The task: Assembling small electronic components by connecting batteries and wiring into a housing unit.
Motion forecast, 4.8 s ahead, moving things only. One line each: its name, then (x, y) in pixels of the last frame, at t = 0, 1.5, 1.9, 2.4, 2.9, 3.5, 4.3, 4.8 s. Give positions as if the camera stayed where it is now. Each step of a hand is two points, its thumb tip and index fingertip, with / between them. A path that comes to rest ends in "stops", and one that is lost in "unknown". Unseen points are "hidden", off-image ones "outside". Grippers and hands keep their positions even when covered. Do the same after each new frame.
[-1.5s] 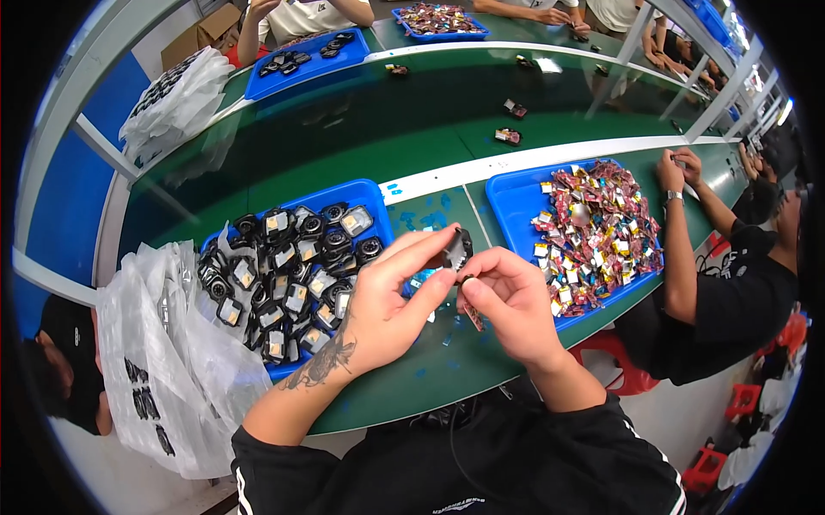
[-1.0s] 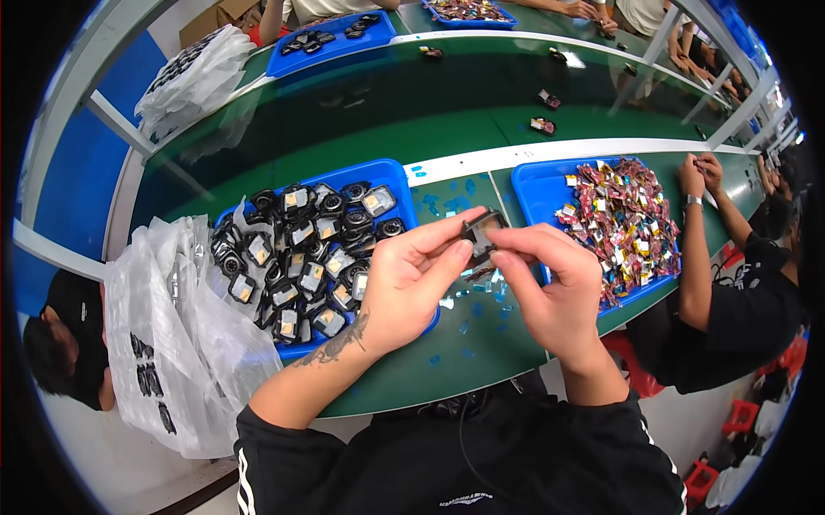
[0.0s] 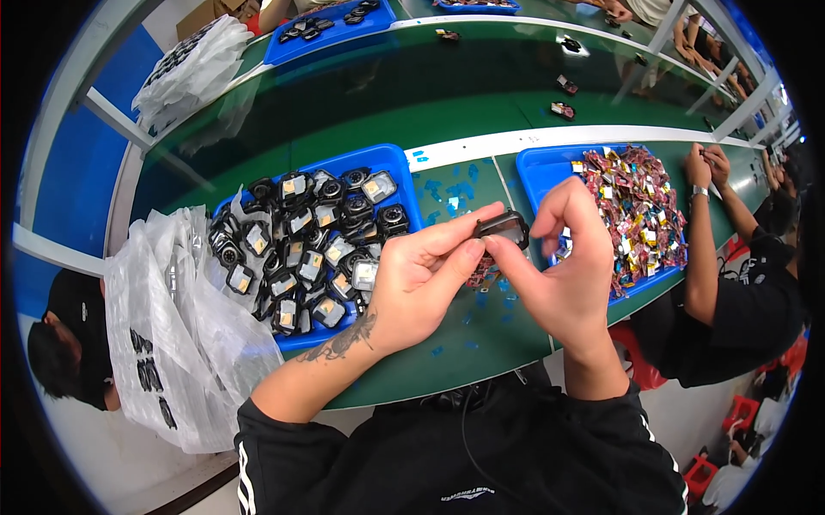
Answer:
black watch housing: (503, 229) (483, 277) (481, 298) (479, 244) (478, 234) (474, 236) (445, 117) (471, 107)
red circuit board with battery: (483, 274) (473, 258) (481, 273) (481, 248) (485, 244) (483, 237) (442, 109) (471, 104)
left hand: (477, 246)/(492, 207) (483, 270)/(501, 252) (499, 277)/(503, 276) (492, 259)/(500, 220) (487, 260)/(495, 212) (485, 255)/(472, 200) (389, 201)/(393, 186) (413, 204)/(418, 191)
right hand: (503, 240)/(536, 235) (526, 267)/(530, 252) (529, 266)/(530, 258) (516, 246)/(535, 221) (508, 251)/(528, 208) (502, 248)/(517, 195) (455, 117)/(459, 103) (482, 142)/(476, 155)

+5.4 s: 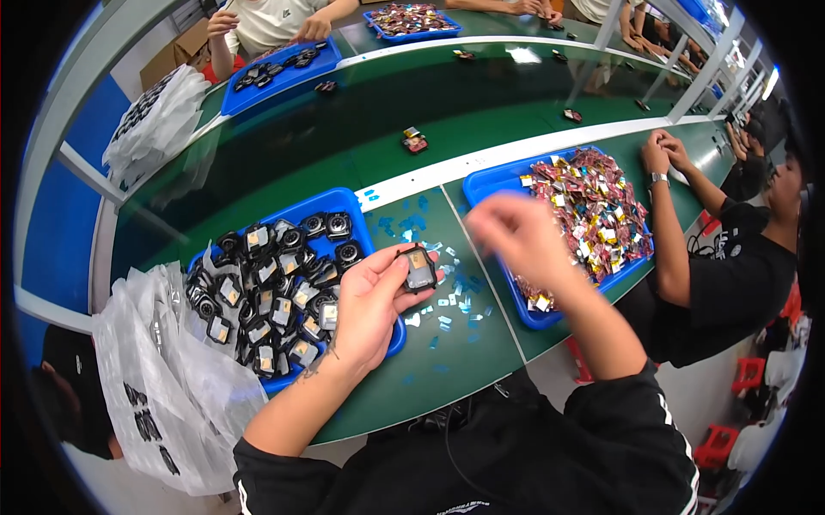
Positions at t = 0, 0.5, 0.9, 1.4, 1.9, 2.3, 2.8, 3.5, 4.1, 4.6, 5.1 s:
black watch housing: (418, 269) (394, 262) (391, 266) (403, 260) (423, 276) (388, 252) (379, 248) (407, 258) (423, 264) (402, 252) (430, 269)
red circuit board with battery: hidden hidden (531, 180) (449, 290) (451, 305) (441, 272) (419, 305) (414, 299) (417, 298) (421, 281) (446, 307)
left hand: (406, 258)/(419, 247) (409, 257)/(406, 235) (414, 258)/(419, 233) (463, 302)/(457, 275) (458, 300)/(455, 288) (440, 284)/(439, 270) (405, 255)/(403, 211) (433, 274)/(434, 229) (438, 280)/(442, 233) (422, 267)/(412, 218) (440, 295)/(454, 276)
right hand: (474, 222)/(470, 218) (545, 184)/(549, 179) (555, 179)/(557, 175) (480, 278)/(484, 266) (477, 271)/(475, 282) (462, 274)/(450, 254) (455, 278)/(444, 261) (446, 260)/(444, 252) (449, 258)/(473, 240) (457, 286)/(466, 242) (477, 287)/(479, 274)

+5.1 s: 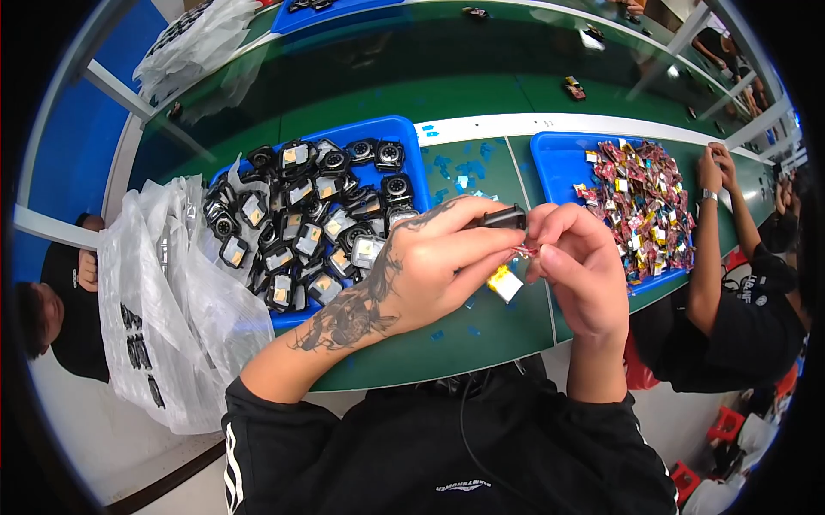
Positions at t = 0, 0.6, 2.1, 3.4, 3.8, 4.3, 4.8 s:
black watch housing: (501, 219) (499, 226) (405, 80) (465, 76) stops
red circuit board with battery: (516, 265) (511, 230) (404, 75) (464, 72) stops
black watch housing: hidden hidden hidden (456, 195) (461, 197) (505, 235) (494, 230)
red circuit board with battery: hidden hidden hidden hidden (582, 186) (509, 305) (506, 300)
left hand: (493, 252)/(513, 233) (499, 250)/(516, 207) (388, 180)/(396, 161) (459, 196)/(465, 181) (462, 197)/(468, 175) (523, 251)/(528, 265) (517, 265)/(518, 262)
right hand: (537, 251)/(540, 237) (517, 242)/(544, 206) (437, 88)/(451, 80) (598, 181)/(598, 176) (590, 188)/(592, 181) (534, 298)/(521, 289) (531, 290)/(517, 278)

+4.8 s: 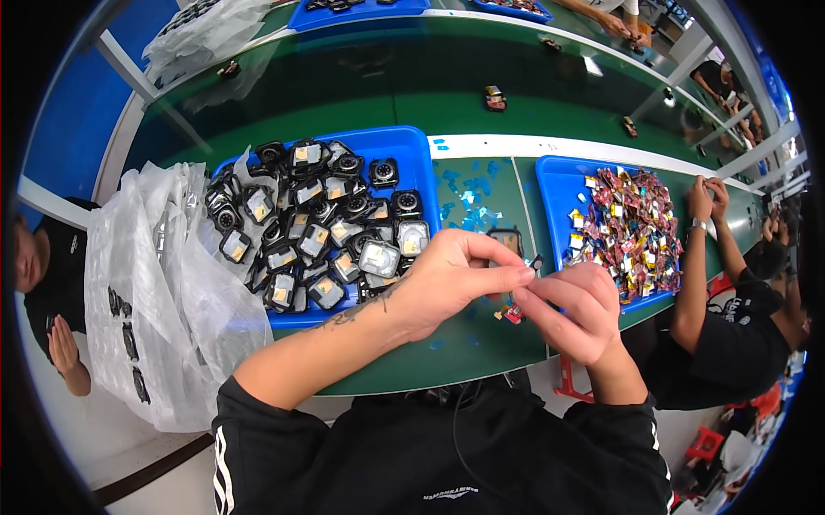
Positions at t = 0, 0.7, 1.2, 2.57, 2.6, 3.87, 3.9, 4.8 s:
black watch housing: (504, 245) (503, 241) (477, 217) (510, 219) (511, 218) (500, 199) (503, 203) (505, 253)
red circuit board with battery: (512, 312) (542, 276) (501, 263) (511, 271) (514, 271) (513, 240) (513, 242) (525, 275)
left hand: (524, 279)/(524, 277) (522, 279)/(522, 267) (506, 246)/(506, 242) (504, 249)/(515, 187) (504, 248)/(515, 187) (492, 225)/(494, 161) (493, 228)/(503, 175) (505, 276)/(511, 270)
right hand: (534, 303)/(525, 290) (539, 256)/(539, 261) (543, 245)/(551, 238) (517, 240)/(520, 231) (517, 240)/(520, 231) (518, 263)/(539, 225) (516, 263)/(534, 229) (539, 277)/(546, 258)

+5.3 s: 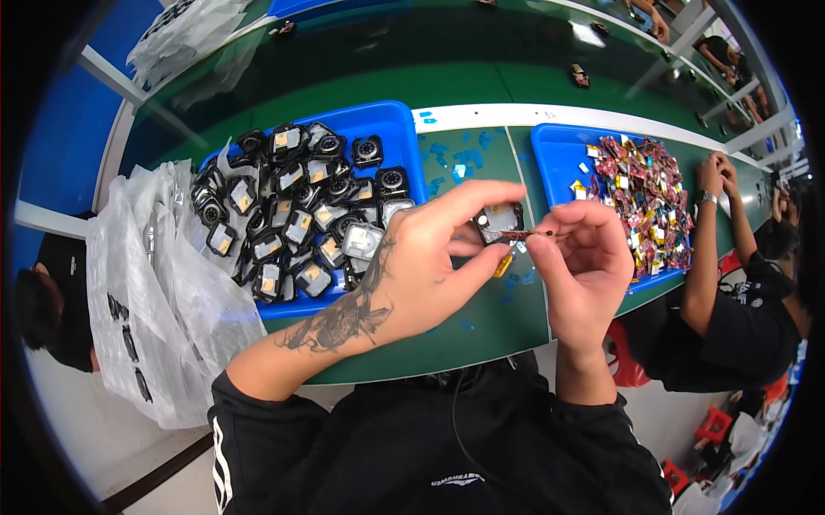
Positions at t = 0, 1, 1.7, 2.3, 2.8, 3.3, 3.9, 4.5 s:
black watch housing: (500, 221) (506, 206) (508, 203) (496, 213) (459, 62) (480, 70) stops
red circuit board with battery: (514, 239) (503, 231) (501, 230) (494, 233) (456, 71) (476, 72) stops
black watch housing: hidden hidden hidden hidden hidden hidden (397, 155) (496, 227)
left hand: (495, 252)/(516, 197) (478, 242)/(509, 168) (476, 244)/(506, 161) (483, 232)/(507, 178) (376, 152)/(394, 108) (375, 164)/(383, 130) (415, 148)/(430, 150) (471, 231)/(490, 232)
right hand: (530, 242)/(557, 212) (514, 233)/(540, 221) (510, 228)/(534, 222) (494, 229)/(523, 189) (462, 71)/(470, 56) (475, 52)/(488, 39) (446, 135)/(434, 124) (495, 248)/(494, 211)

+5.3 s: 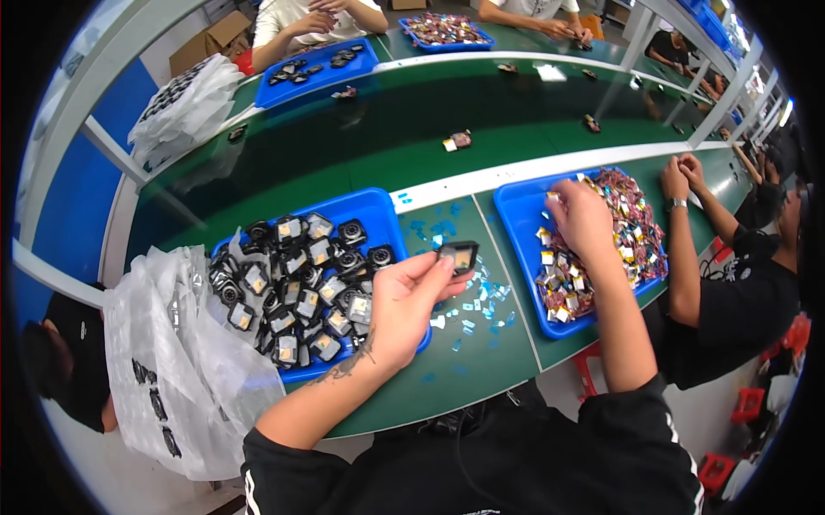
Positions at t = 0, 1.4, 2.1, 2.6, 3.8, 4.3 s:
red circuit board with battery: hidden (489, 290) (485, 282) (475, 270) (479, 305) (464, 309)
left hand: (447, 262)/(463, 261) (481, 303)/(479, 296) (479, 297)/(477, 289) (470, 288)/(469, 283) (463, 291)/(464, 243) (450, 272)/(457, 244)
right hand: (552, 205)/(558, 199) (483, 281)/(490, 270) (482, 279)/(493, 272) (491, 287)/(497, 275) (480, 271)/(475, 257) (470, 274)/(469, 260)

